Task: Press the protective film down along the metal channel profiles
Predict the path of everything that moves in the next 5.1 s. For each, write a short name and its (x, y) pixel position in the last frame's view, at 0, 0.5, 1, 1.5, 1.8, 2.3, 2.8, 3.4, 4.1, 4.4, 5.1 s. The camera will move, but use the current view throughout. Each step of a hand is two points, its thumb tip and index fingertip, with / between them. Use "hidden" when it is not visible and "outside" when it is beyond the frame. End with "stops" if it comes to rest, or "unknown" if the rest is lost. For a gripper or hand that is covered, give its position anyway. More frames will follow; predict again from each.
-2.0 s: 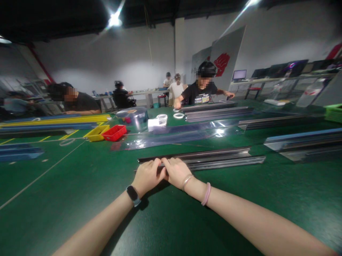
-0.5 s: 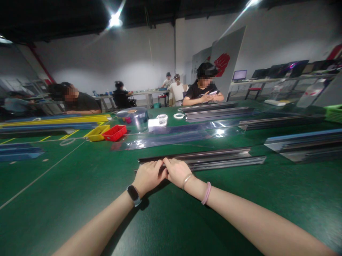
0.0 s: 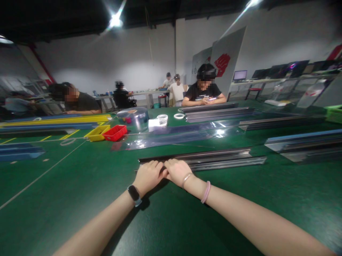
dark metal channel profile: (199, 161) (199, 161) (199, 161) (196, 160) (195, 160) (194, 160) (194, 160) (194, 160) (194, 160) (194, 160) (191, 161)
left hand: (165, 170)/(161, 170) (165, 170)/(161, 169) (165, 170)/(161, 170) (164, 169)/(158, 168) (163, 168)/(157, 168) (164, 169)/(158, 169) (164, 168)/(158, 169) (164, 168)/(158, 169) (164, 168)/(158, 168) (164, 168)/(158, 168) (161, 165)/(154, 169)

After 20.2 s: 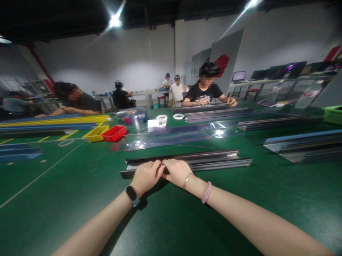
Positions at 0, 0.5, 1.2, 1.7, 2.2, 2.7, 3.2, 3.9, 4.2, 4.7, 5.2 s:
dark metal channel profile: (185, 161) (186, 162) (186, 162) (185, 162) (186, 162) (182, 163) (182, 163) (182, 163) (182, 163) (177, 162) (176, 163)
left hand: (162, 168)/(161, 167) (163, 168)/(159, 170) (163, 168)/(159, 170) (163, 168)/(159, 171) (164, 169)/(159, 170) (161, 167)/(155, 170) (164, 169)/(159, 171) (164, 169)/(159, 171) (164, 169)/(158, 171) (161, 165)/(154, 169) (160, 165)/(154, 169)
right hand: (162, 173)/(165, 166) (162, 173)/(167, 168) (160, 173)/(167, 168) (160, 173)/(169, 168) (161, 173)/(168, 168) (161, 174)/(171, 168) (161, 173)/(171, 167) (163, 173)/(173, 168) (162, 175)/(173, 168) (159, 174)/(169, 167) (161, 173)/(169, 167)

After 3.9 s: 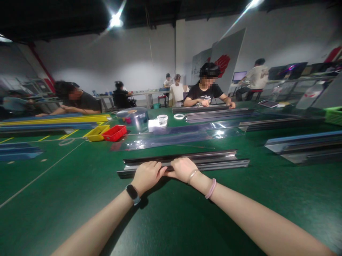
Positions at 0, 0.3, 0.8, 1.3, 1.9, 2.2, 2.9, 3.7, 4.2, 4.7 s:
dark metal channel profile: (183, 163) (183, 163) (178, 162) (177, 163) (176, 163) stops

